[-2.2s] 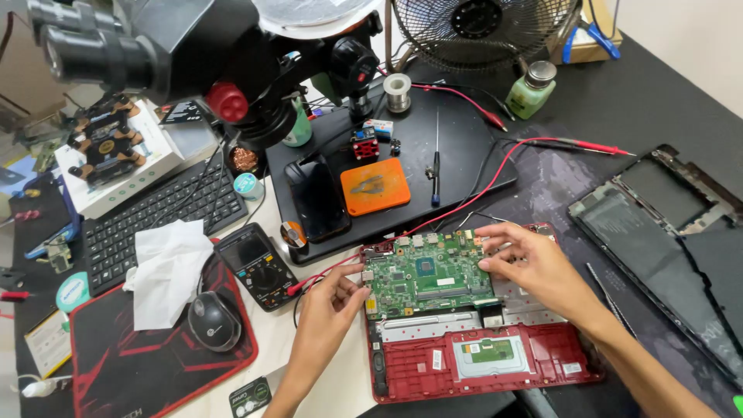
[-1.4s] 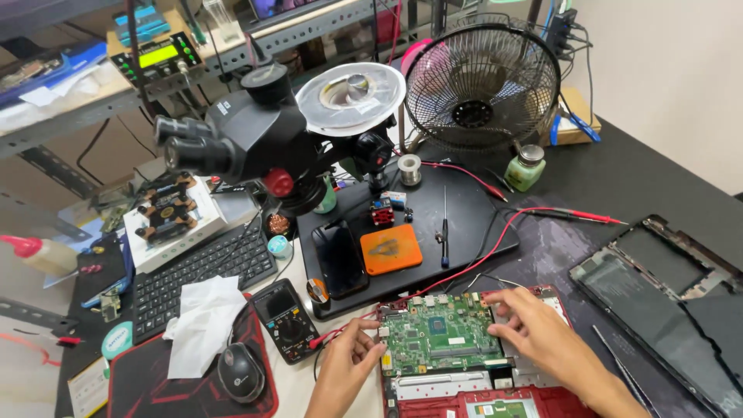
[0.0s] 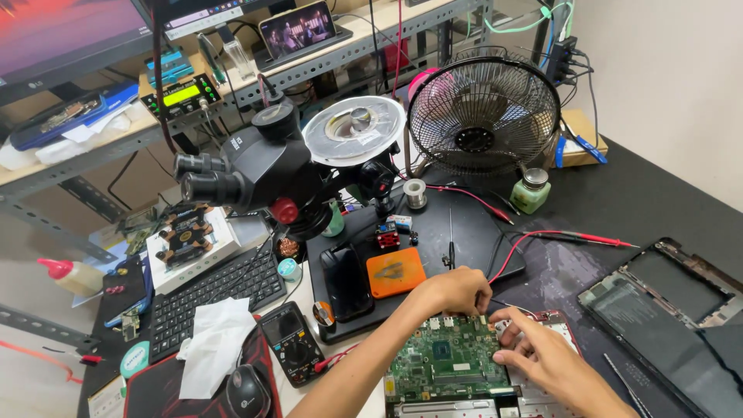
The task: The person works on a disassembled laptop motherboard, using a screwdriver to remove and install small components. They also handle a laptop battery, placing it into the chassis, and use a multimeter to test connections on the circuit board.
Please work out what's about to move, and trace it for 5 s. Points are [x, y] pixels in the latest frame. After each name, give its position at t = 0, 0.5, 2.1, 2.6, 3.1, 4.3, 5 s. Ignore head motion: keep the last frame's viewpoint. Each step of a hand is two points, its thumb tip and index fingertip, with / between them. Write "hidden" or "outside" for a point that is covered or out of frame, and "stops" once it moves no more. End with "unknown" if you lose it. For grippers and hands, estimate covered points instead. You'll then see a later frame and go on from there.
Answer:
left hand: [473, 315]/[477, 313] [446, 276]/[448, 272] [399, 326]/[400, 314] [318, 377]/[313, 375] outside/[185, 402] outside/[196, 404] outside/[195, 405]

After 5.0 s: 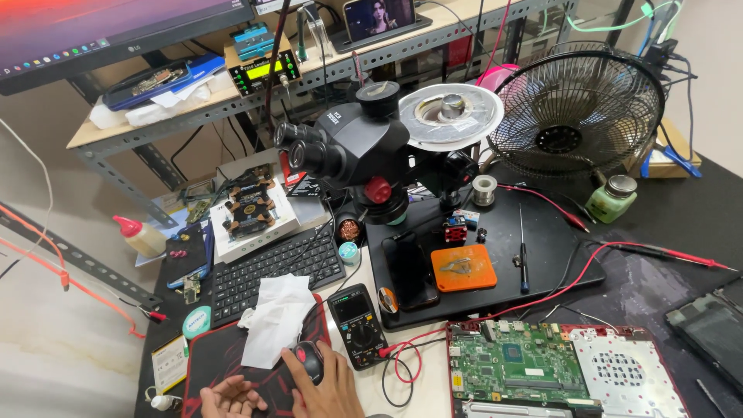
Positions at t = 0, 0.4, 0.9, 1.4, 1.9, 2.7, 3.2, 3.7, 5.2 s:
left hand: [199, 388]/[241, 379] [201, 385]/[240, 379] [202, 382]/[243, 377] [200, 384]/[242, 376] [200, 382]/[244, 374] [270, 368]/[278, 359] [448, 364]/[439, 344] [438, 321]/[440, 316] [459, 343]/[463, 329]
right hand: [298, 394]/[284, 353] [296, 396]/[285, 351] [296, 396]/[285, 353] [295, 398]/[288, 360] [293, 396]/[290, 352] [373, 379]/[369, 357] [505, 343]/[494, 316] [541, 333]/[528, 313] [499, 331]/[483, 322]

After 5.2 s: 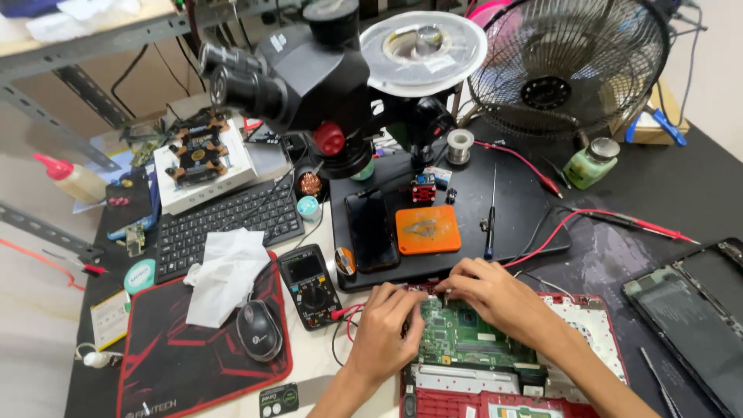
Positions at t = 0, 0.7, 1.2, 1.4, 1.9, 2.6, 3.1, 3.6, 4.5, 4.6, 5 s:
right hand: [459, 297]/[443, 287] [448, 294]/[441, 285] [436, 300]/[442, 295] [438, 295]/[443, 290] [439, 305]/[442, 295] stops

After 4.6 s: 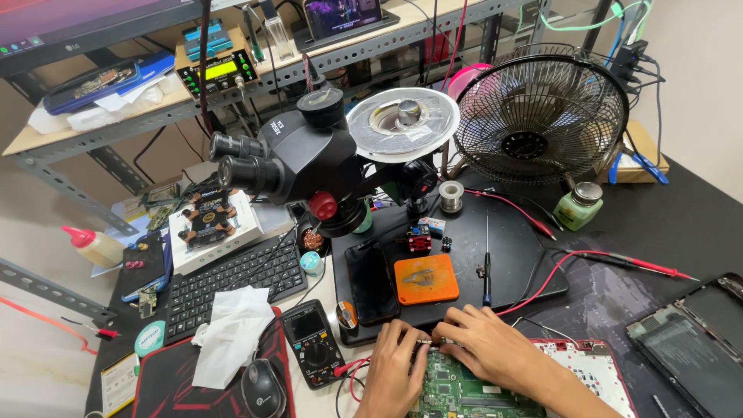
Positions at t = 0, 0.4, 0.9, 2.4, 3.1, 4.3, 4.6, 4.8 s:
right hand: [443, 353]/[440, 340] [445, 354]/[440, 340] [438, 351]/[439, 341] [465, 365]/[454, 343] [466, 359]/[456, 337] [464, 361]/[456, 338] stops

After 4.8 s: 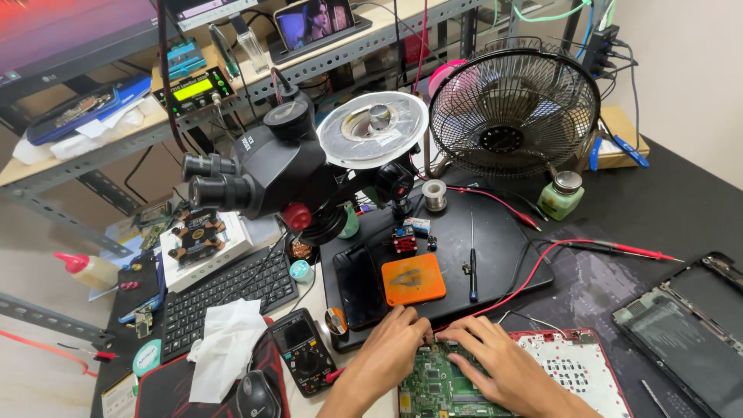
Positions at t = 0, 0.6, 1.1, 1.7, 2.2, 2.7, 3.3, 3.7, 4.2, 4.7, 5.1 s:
left hand: [406, 346]/[422, 335] [402, 346]/[421, 337] [406, 346]/[418, 345] [411, 346]/[414, 340] [412, 342]/[415, 336] [412, 342]/[415, 337] [413, 354]/[414, 345] [413, 342]/[416, 332] [422, 346]/[427, 328] [423, 340]/[421, 333] [409, 351]/[428, 336]
right hand: [454, 363]/[443, 338] [451, 364]/[438, 345] [448, 367]/[435, 344] [446, 363]/[434, 340] [445, 357]/[433, 335] [446, 356]/[429, 331] [448, 356]/[433, 333] [449, 345]/[441, 318] [451, 347]/[442, 318] [464, 300]/[473, 278] [492, 285]/[502, 269]

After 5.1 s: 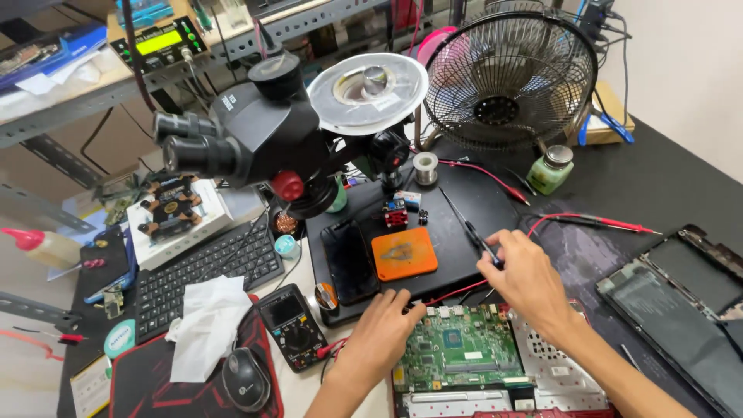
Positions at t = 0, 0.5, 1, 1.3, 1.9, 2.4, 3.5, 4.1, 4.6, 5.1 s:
black and blue precision screwdriver: [470, 231] [480, 203] [476, 211] [464, 220] [462, 220] [519, 198] [493, 180] [471, 245] [477, 264] [485, 265]
small magnet with screws stuck to it: [423, 217] [423, 217] [423, 217] [423, 217] [416, 220] [479, 240] [467, 240] [463, 256] [462, 276] [469, 280]
left hand: [398, 324]/[417, 309] [398, 323]/[412, 307] [396, 327]/[409, 312] [394, 327]/[407, 314] [394, 328]/[408, 314] [395, 329]/[408, 315] [401, 322]/[412, 307] [442, 294]/[430, 270] [456, 282]/[456, 268] [462, 289]/[458, 277]
right hand: [482, 256]/[492, 240] [509, 203]/[510, 200] [497, 208]/[503, 198] [483, 226]/[490, 214] [481, 228]/[485, 216] [522, 190]/[522, 182] [492, 196]/[485, 212] [471, 269]/[466, 254] [473, 289]/[467, 269] [477, 295]/[472, 273]

